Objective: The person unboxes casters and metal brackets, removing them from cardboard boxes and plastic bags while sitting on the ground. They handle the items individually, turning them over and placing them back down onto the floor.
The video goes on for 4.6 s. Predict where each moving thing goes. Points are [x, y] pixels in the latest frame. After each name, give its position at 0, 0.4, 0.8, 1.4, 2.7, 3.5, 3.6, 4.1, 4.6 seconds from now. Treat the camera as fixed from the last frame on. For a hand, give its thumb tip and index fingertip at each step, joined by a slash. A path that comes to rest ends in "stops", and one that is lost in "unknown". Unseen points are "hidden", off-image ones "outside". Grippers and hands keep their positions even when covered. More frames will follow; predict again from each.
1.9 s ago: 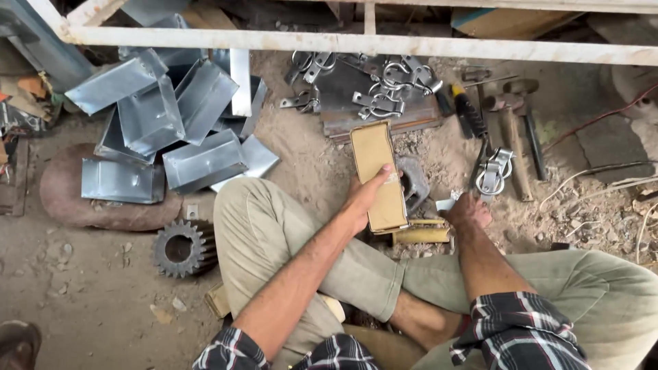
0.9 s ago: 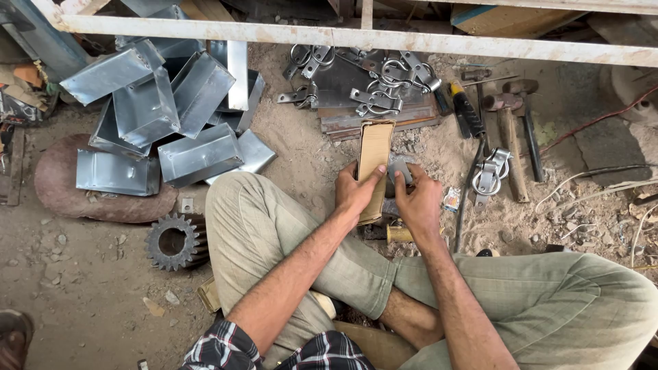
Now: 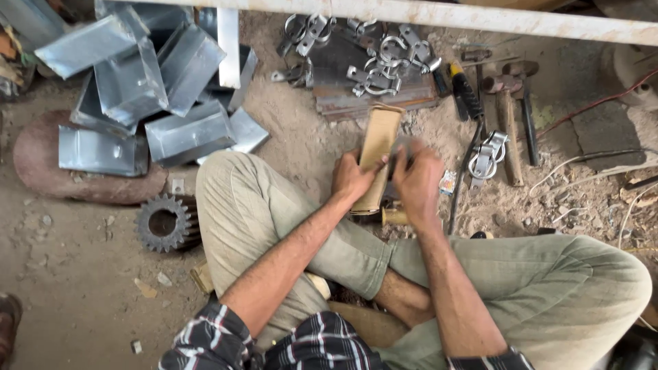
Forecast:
brown cardboard box tray: [376, 156] [381, 150] [405, 143] [367, 136] [491, 158] [442, 191] [460, 193] [431, 154] [435, 161]
small square metal plate: [402, 152] [431, 161] [385, 163] [385, 158] [455, 190] stops
clear plastic bag: hidden hidden hidden hidden hidden [382, 180] [385, 182] [373, 159] [383, 170]
left hand: [385, 160]/[373, 154] [351, 128]/[391, 142] [345, 127]/[381, 136] [359, 131]/[384, 140] [389, 157]/[359, 122] [366, 163]/[356, 146] [367, 164]/[355, 140] [363, 168]/[361, 152] [343, 147]/[349, 146]
right hand: [402, 150]/[405, 146] [426, 157]/[437, 140] [380, 163]/[390, 135] [372, 153]/[378, 149] [398, 155]/[389, 157] [400, 175]/[422, 154] [400, 175]/[417, 152] [376, 188]/[385, 169] [384, 173]/[389, 169]

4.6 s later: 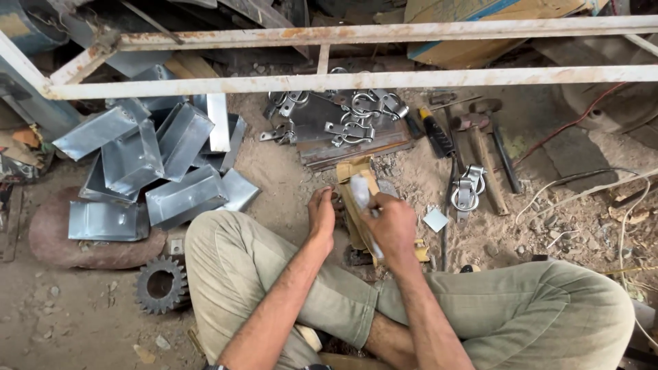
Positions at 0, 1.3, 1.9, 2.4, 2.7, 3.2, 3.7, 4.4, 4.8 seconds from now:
brown cardboard box tray: [362, 206] [339, 207] [339, 207] [339, 207] [339, 207] [339, 207] [339, 207] [364, 213] [338, 200]
clear plastic bag: [365, 209] [350, 207] [413, 201] [357, 197] [355, 190] [367, 202] [505, 189] [397, 210] [357, 186]
steel caster with bracket: hidden hidden [336, 156] [338, 138] [338, 138] [338, 138] [338, 138] [338, 138] hidden
steel caster with bracket: hidden hidden [427, 208] [376, 204] [371, 199] [357, 205] [386, 224] [385, 145] [385, 145]
left hand: [329, 190]/[335, 188] [319, 187]/[339, 183] [315, 161]/[333, 161] [335, 182]/[364, 181] [330, 178]/[364, 179] [352, 181]/[373, 185] [378, 214]/[384, 208] [362, 212]/[343, 196] [346, 195]/[340, 185]
right hand: [366, 211]/[370, 207] [370, 200]/[372, 214] [445, 191]/[429, 194] [378, 208]/[383, 188] [385, 190]/[386, 181] [391, 189]/[391, 186] [598, 198]/[579, 193] [412, 197]/[434, 166] [360, 206]/[363, 196]

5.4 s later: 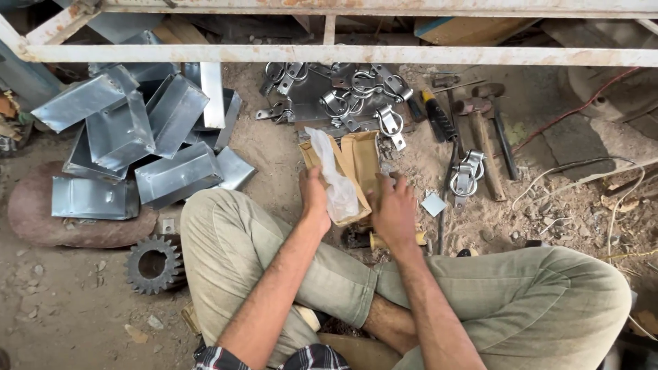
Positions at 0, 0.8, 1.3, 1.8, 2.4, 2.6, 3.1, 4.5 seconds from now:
black printed box lid: [364, 168] [378, 149] [349, 171] [350, 165] [348, 171] [349, 165] [350, 164] [223, 100]
left hand: [319, 170]/[308, 167] [329, 181]/[303, 160] [342, 176]/[309, 152] [346, 173]/[308, 140] [341, 165]/[309, 143] [342, 166]/[337, 147] [333, 161]/[346, 149] [308, 167]/[321, 162]
right hand: [376, 196]/[380, 175] [411, 165]/[402, 144] [384, 175]/[371, 163] [393, 171]/[379, 161] [378, 178]/[378, 168] [385, 175]/[386, 167] [386, 177]/[385, 169] [290, 171]/[300, 157]

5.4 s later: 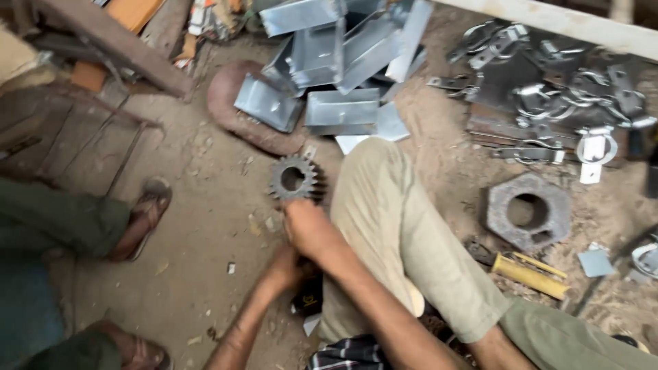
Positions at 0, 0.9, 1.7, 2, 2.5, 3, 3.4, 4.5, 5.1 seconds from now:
small square metal plate: [595, 262] [595, 262] [603, 261] [601, 257] [620, 219] [621, 221] [588, 245] [602, 228] [591, 228]
brown cardboard box tray: hidden [250, 219] [586, 214] [586, 202] [577, 210] [588, 207] [586, 196] [614, 217] [608, 216]
black printed box lid: hidden [278, 210] hidden hidden [601, 195] [627, 190] [626, 179] [633, 219] [622, 214]
left hand: [313, 259]/[310, 236] [243, 209]/[215, 177] [576, 186]/[592, 213] [567, 183]/[587, 205] [573, 208]/[563, 193] [585, 211]/[573, 189] [585, 202]/[570, 182] [579, 254]/[585, 207] [569, 250]/[576, 200]
right hand: [291, 219]/[284, 209] [258, 206]/[282, 189] [617, 266]/[654, 263] [613, 265]/[636, 263] [625, 221]/[627, 222] [625, 223]/[633, 217] [594, 250]/[595, 245] [618, 231]/[619, 237] [602, 232]/[604, 237]

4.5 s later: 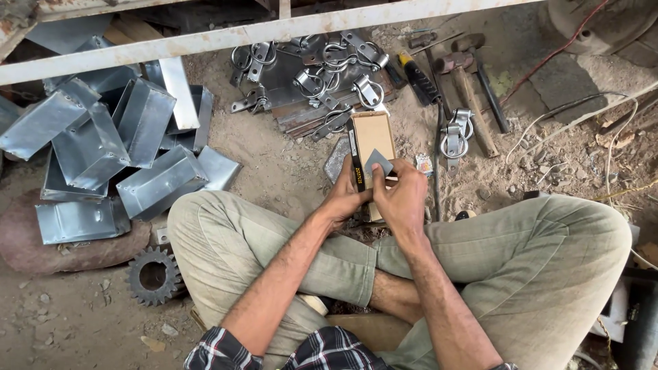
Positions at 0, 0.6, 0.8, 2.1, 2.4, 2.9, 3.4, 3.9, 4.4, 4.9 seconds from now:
small square metal plate: [377, 164] [378, 166] [376, 168] [469, 140] stops
brown cardboard box tray: [374, 154] [369, 155] [369, 157] [395, 161] [417, 143] [376, 157] [341, 138] [346, 158] [326, 159] [326, 159]
black printed box lid: [356, 164] [353, 162] [352, 160] [351, 163] [351, 154] [340, 156] [314, 128] stops
clear plastic bag with caster: hidden hidden hidden [378, 163] [404, 145] [373, 157] [331, 178] [326, 183] [327, 166] [272, 151]
left hand: [381, 191]/[366, 153] [377, 190]/[359, 151] [378, 191]/[360, 154] [331, 165]/[333, 153] [328, 161]/[330, 153] [336, 144]/[324, 129] [327, 153]/[342, 141] [318, 158]/[322, 148] [327, 144]/[337, 136] [251, 127]/[276, 111]
right hand: [377, 165]/[383, 167] [374, 170]/[381, 171] [371, 174]/[381, 177] [381, 170]/[389, 161] [405, 156]/[407, 148] [379, 163]/[389, 139] [368, 169]/[374, 144] [378, 172]/[377, 152] [379, 174]/[355, 172] [374, 171]/[362, 175]

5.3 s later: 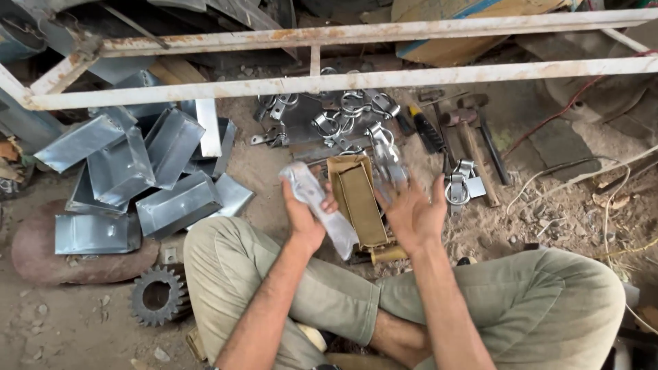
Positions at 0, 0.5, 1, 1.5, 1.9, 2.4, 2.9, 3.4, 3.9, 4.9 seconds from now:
steel caster with bracket: [389, 164] [289, 163] stops
left hand: [279, 177]/[319, 172] [287, 175]/[322, 177] [292, 181]/[323, 176] [297, 184]/[323, 173] stops
right hand: [440, 176]/[404, 166] [375, 203]/[358, 203] [370, 208]/[354, 211] [364, 214]/[359, 218] [364, 213]/[359, 215] [363, 213]/[351, 220] stops

